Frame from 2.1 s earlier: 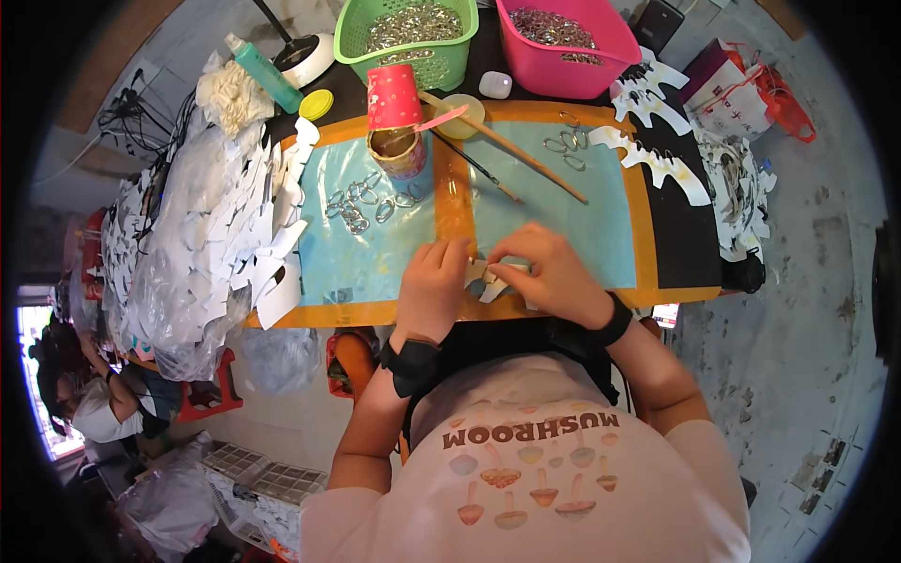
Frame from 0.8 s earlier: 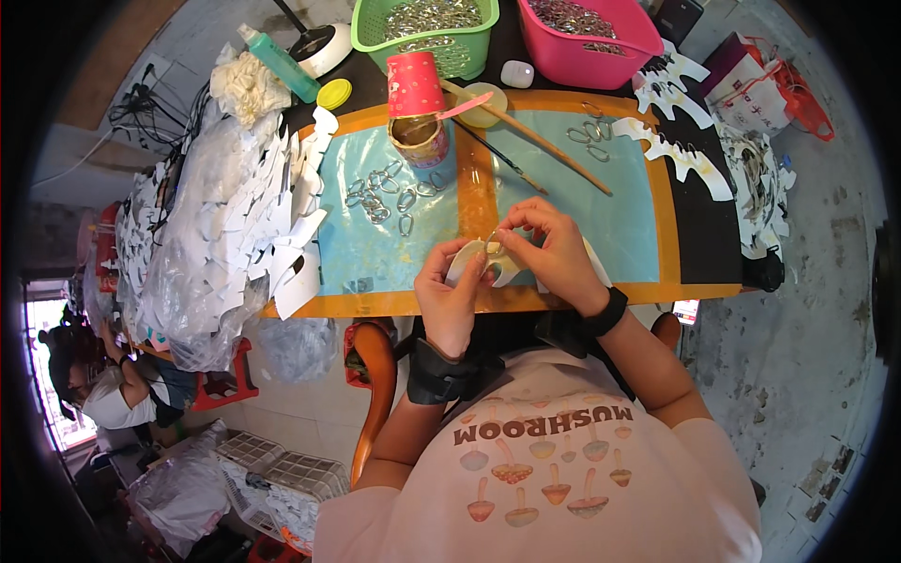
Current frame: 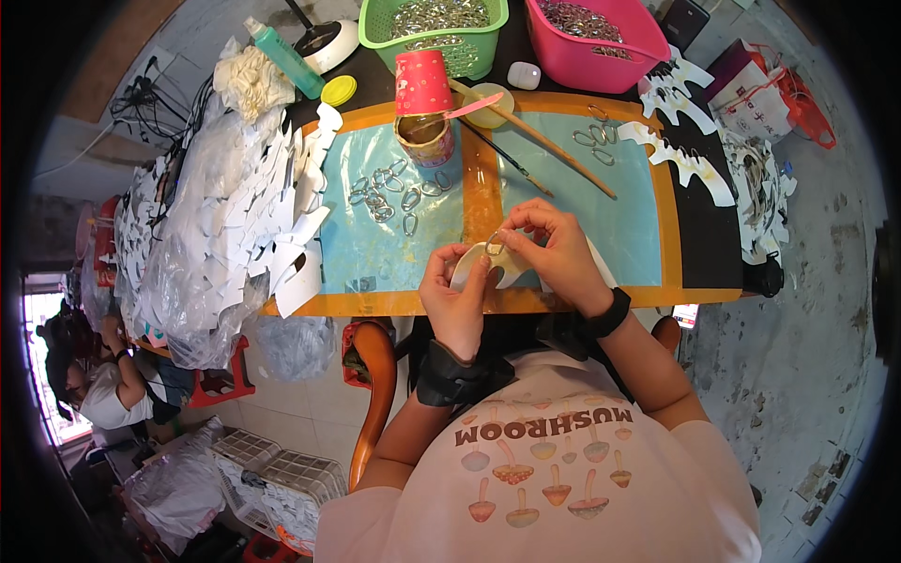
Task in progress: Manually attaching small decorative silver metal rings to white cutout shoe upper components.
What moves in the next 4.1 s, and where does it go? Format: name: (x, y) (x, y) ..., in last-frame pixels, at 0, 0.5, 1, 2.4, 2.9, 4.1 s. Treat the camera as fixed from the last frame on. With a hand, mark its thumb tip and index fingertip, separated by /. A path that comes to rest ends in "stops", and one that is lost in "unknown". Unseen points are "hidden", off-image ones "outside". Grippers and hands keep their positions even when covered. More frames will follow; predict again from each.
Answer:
white cutout shoe upper piece: (510, 265) (509, 268) (512, 260) (510, 256) (520, 248) (514, 255)
left hand: (485, 259)/(468, 248) (487, 260)/(458, 241) (493, 265)/(462, 245) (487, 270)/(475, 237) (486, 295)/(494, 277) (492, 298)/(499, 268)
right hand: (504, 236)/(505, 235) (500, 234)/(504, 231) (503, 239)/(510, 231) (505, 275)/(499, 265) (524, 298)/(503, 276) (522, 279)/(513, 256)

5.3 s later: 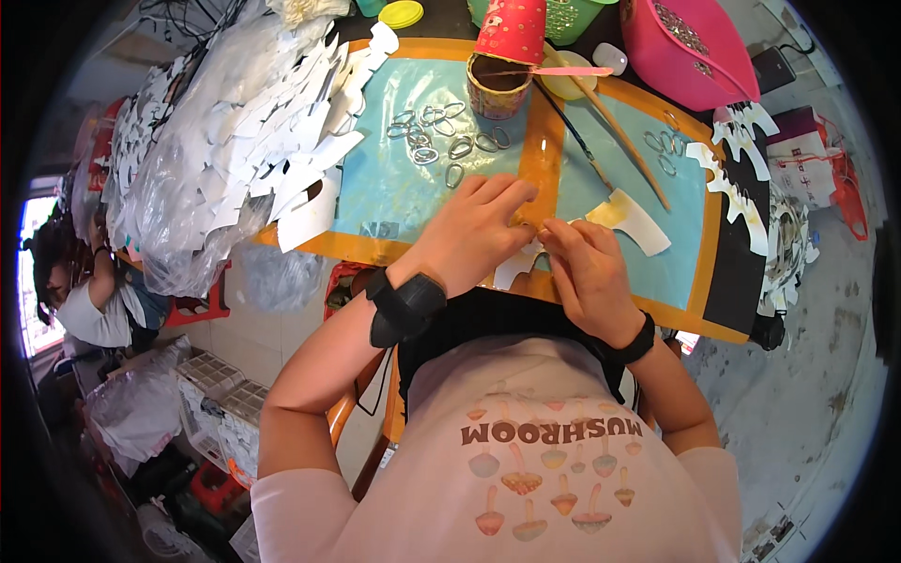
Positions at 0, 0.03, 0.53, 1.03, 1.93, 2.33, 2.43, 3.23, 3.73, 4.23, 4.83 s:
left hand: (510, 243)/(527, 232) (511, 243)/(528, 233) (503, 253)/(515, 241) (489, 263)/(512, 240) (492, 266)/(513, 244) (506, 257)/(523, 241) (508, 255)/(521, 244) (520, 251)/(522, 239) (512, 248)/(517, 242) (512, 263)/(521, 242) (506, 256)/(517, 237)
right hand: (557, 260)/(548, 219) (558, 261)/(548, 220) (553, 263)/(539, 229) (540, 260)/(528, 226) (553, 262)/(539, 237) (550, 251)/(544, 240) (549, 253)/(545, 242) (546, 246)/(545, 234) (553, 255)/(558, 215) (559, 263)/(549, 234) (558, 267)/(542, 235)

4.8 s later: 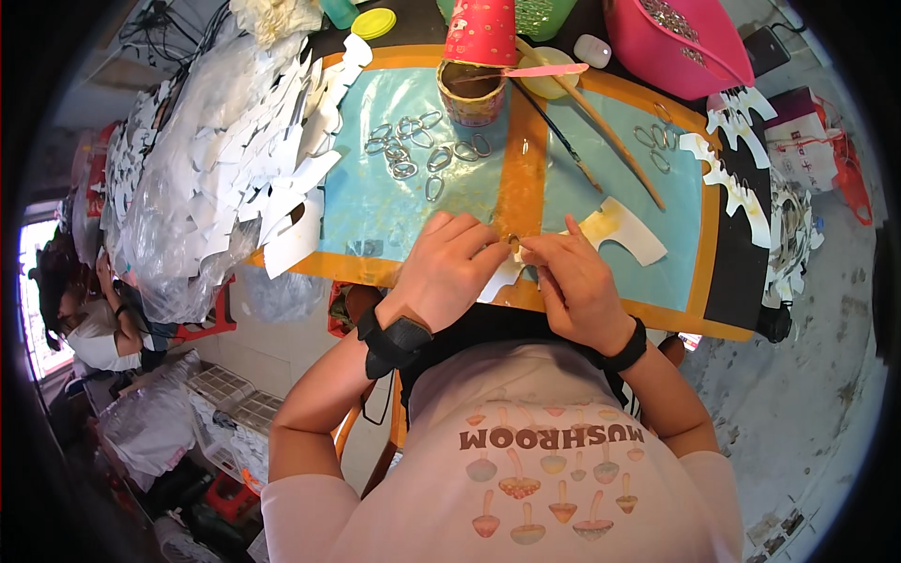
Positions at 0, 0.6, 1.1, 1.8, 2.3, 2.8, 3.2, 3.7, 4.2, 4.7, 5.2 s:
left hand: (494, 266)/(503, 246) (491, 277)/(493, 262) (502, 289)/(501, 264) (495, 286)/(504, 251) (501, 272)/(509, 257) (500, 253)/(502, 248) (488, 267)/(499, 257) (478, 288)/(496, 269) (476, 287)/(488, 275) (475, 295)/(512, 262) (470, 296)/(493, 259)
right hand: (548, 275)/(528, 243) (538, 294)/(515, 262) (538, 296)/(516, 262) (528, 276)/(516, 234) (542, 271)/(528, 245) (530, 268)/(529, 255) (533, 269)/(523, 252) (549, 298)/(529, 266) (552, 284)/(534, 250) (548, 286)/(529, 254) (526, 239)/(533, 231)

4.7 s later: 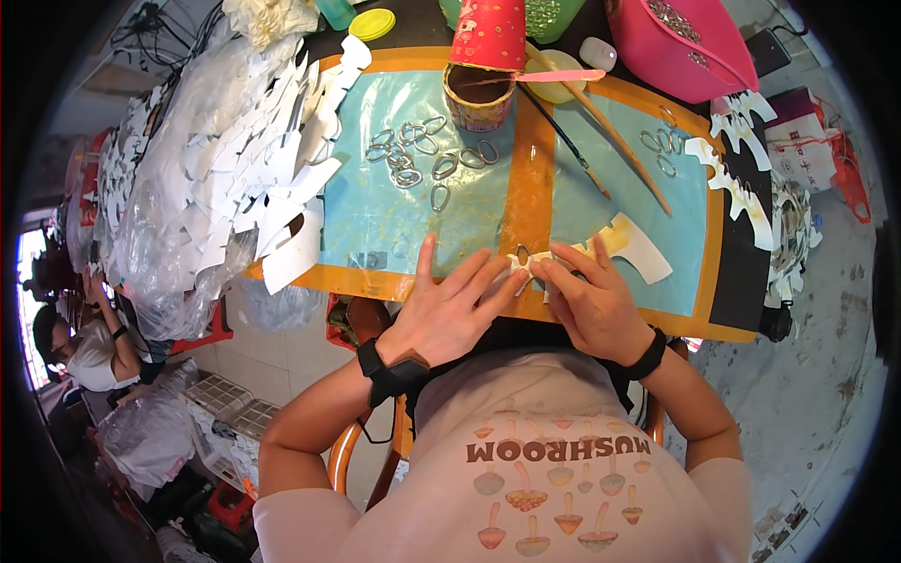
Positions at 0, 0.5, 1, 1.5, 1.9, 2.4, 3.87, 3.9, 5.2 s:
white cutout shoe upper piece: (539, 260) (532, 272) (551, 269) (575, 309) (598, 370) (585, 337) (607, 327) (602, 325) (523, 282)
oval silver metal ring: (522, 253) (512, 256) (521, 254) (597, 289) hidden hidden hidden hidden hidden
left hand: (481, 305)/(519, 271) (477, 306)/(501, 269) (508, 336)/(517, 280) (469, 297)/(429, 215) (587, 341)/(580, 339) (577, 341)/(569, 337) (601, 353)/(607, 318) (603, 345)/(606, 312) (479, 261)/(479, 257)
right hand: (556, 295)/(538, 264) (535, 248)/(542, 240) (570, 241)/(553, 233) (604, 300)/(596, 296) (610, 345)/(612, 347) (611, 315)/(599, 331) (640, 316)/(625, 331) (641, 316)/(627, 331) (473, 177)/(477, 173)

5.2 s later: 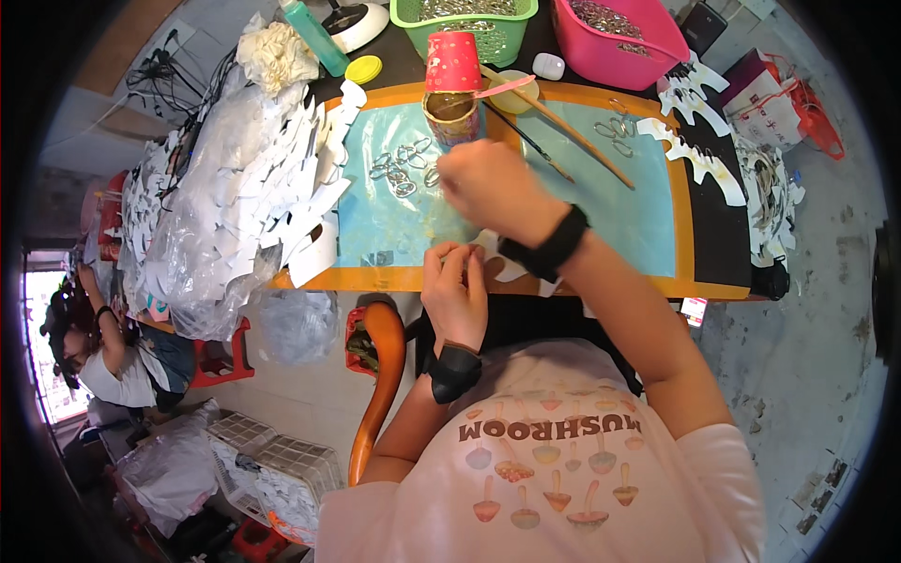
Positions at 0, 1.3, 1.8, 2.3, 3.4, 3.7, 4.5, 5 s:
white cutout shoe upper piece: (510, 267) (505, 264) (504, 259) (493, 251) (578, 241) (513, 278) (518, 282) (525, 284)
oval silver metal ring: hidden (499, 237) (494, 231) (483, 225) (575, 222) (503, 263) hidden hidden
oval silver metal ring: hidden (511, 255) (516, 250) (504, 244) (592, 227) hidden hidden hidden
left hand: (469, 254)/(469, 251) (484, 263)/(467, 239) (504, 266)/(461, 231) (497, 263)/(448, 237) (585, 305)/(536, 230) (488, 301)/(477, 305) (505, 278)/(505, 248) (507, 284)/(513, 276)
right hand: (454, 183)/(457, 180) (522, 250)/(530, 250) (524, 251)/(532, 252) (516, 241)/(524, 232) (608, 232)/(614, 225) (528, 264)/(531, 255) (524, 280)/(520, 268) (536, 286)/(532, 270)

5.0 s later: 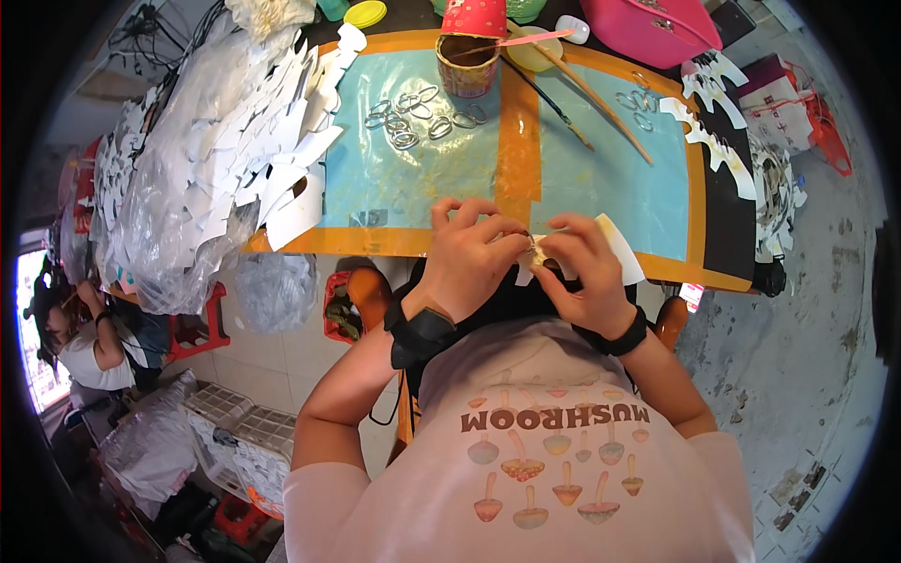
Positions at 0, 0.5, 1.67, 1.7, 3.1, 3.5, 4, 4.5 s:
left hand: (515, 252)/(523, 244) (511, 254)/(520, 250) (506, 258)/(516, 250) (507, 258)/(517, 249) (511, 265)/(524, 255) (507, 268)/(523, 259) stops
right hand: (549, 258)/(547, 239) (542, 258)/(530, 242) (547, 267)/(534, 244) (547, 272)/(535, 246) (541, 272)/(541, 253) (542, 265)/(529, 245) (545, 260)/(541, 245) (544, 260)/(534, 247)

